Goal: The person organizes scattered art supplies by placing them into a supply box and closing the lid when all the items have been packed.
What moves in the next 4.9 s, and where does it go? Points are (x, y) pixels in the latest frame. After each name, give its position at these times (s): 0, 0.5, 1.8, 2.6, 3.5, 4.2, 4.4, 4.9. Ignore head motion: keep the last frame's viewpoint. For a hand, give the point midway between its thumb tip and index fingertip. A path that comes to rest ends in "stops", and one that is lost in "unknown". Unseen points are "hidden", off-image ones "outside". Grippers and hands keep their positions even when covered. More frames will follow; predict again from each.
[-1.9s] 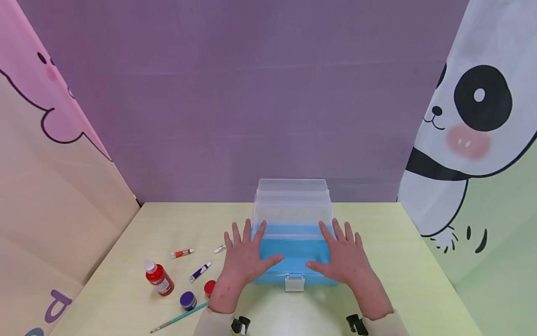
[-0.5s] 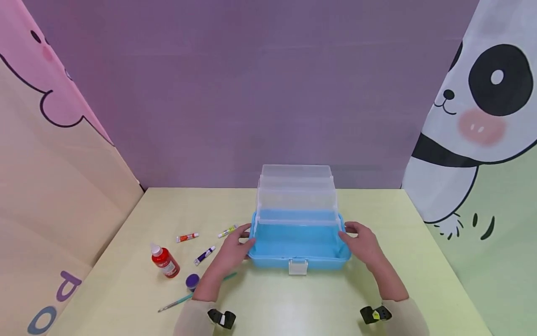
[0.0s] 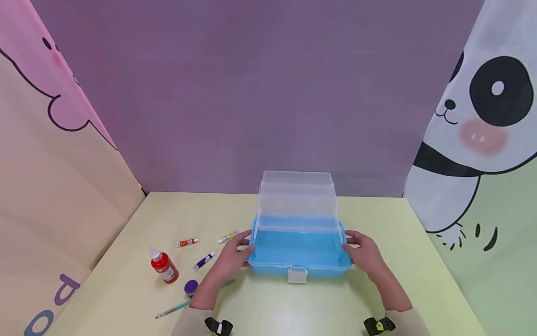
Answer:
red paint bottle with white nozzle: (164, 267) (164, 267) (164, 267) (163, 266) (164, 267) (171, 252) (181, 245) (206, 233)
left hand: (247, 237) (247, 238) (179, 278) (163, 266) (163, 263) (172, 250) (180, 243) (202, 233)

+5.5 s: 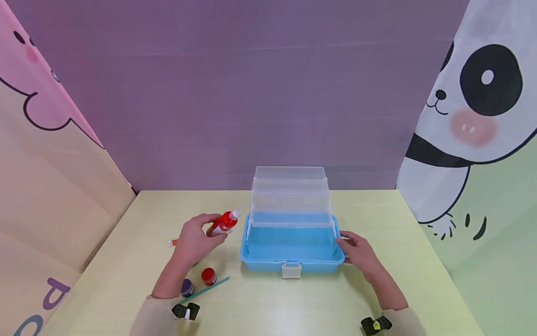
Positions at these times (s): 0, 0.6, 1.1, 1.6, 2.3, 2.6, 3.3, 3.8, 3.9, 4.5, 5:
red paint bottle with white nozzle: (224, 224) (248, 222) (265, 224) (271, 229) (277, 231) (279, 231) (280, 232) (282, 237) (282, 236) (275, 233) (275, 233)
left hand: (217, 224) (239, 225) (254, 226) (258, 231) (264, 233) (265, 232) (266, 233) (267, 229) (266, 230) (260, 229) (253, 231)

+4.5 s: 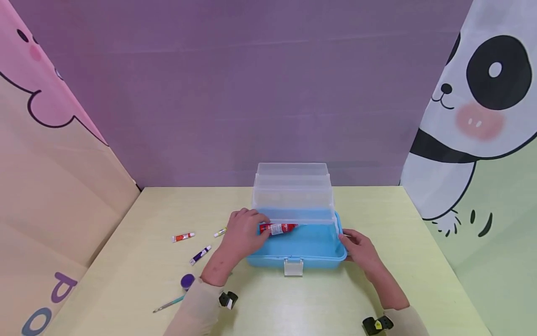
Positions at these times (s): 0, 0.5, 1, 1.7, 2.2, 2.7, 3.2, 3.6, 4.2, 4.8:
left hand: (262, 225) (255, 227) (244, 229) (213, 236) (191, 241) (194, 240) (199, 235) (204, 234) (211, 231) (211, 234)

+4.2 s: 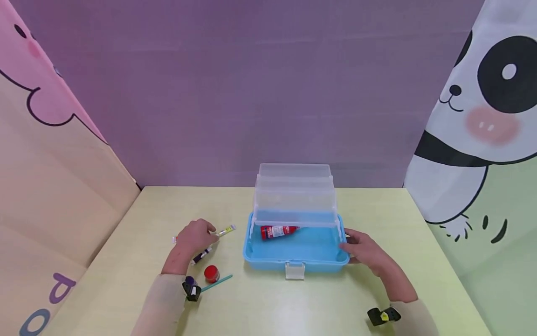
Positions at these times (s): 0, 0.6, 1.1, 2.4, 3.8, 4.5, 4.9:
small yellow paint tube: (225, 231) (225, 231) (225, 232) (226, 228) (232, 215) (242, 208) (247, 207)
left hand: (211, 232) (212, 235) (212, 236) (213, 232) (218, 217) (228, 210) (233, 208)

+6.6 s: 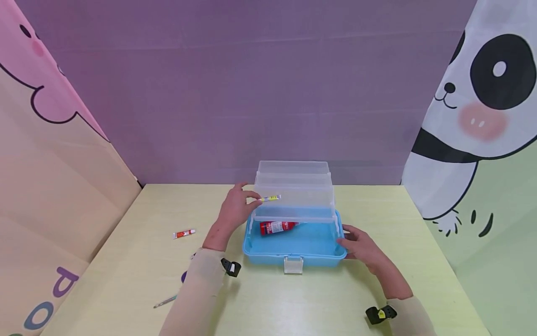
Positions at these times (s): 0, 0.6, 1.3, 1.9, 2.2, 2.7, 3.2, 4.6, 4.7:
left hand: (253, 200) (255, 200) (249, 201) (236, 209) (232, 215) (219, 225) (210, 234) (201, 241) (201, 242)

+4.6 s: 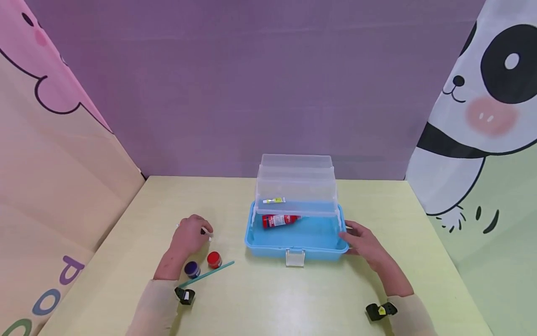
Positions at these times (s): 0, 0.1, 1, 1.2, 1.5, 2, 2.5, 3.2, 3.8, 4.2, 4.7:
small purple paint tube: hidden hidden (214, 230) (215, 232) (215, 233) (215, 229) (217, 220) (229, 210) (246, 201) (253, 194) (263, 193)
left hand: (204, 233) (203, 234) (202, 237) (202, 237) (202, 236) (201, 233) (201, 224) (212, 213) (230, 204) (237, 197) (245, 195)

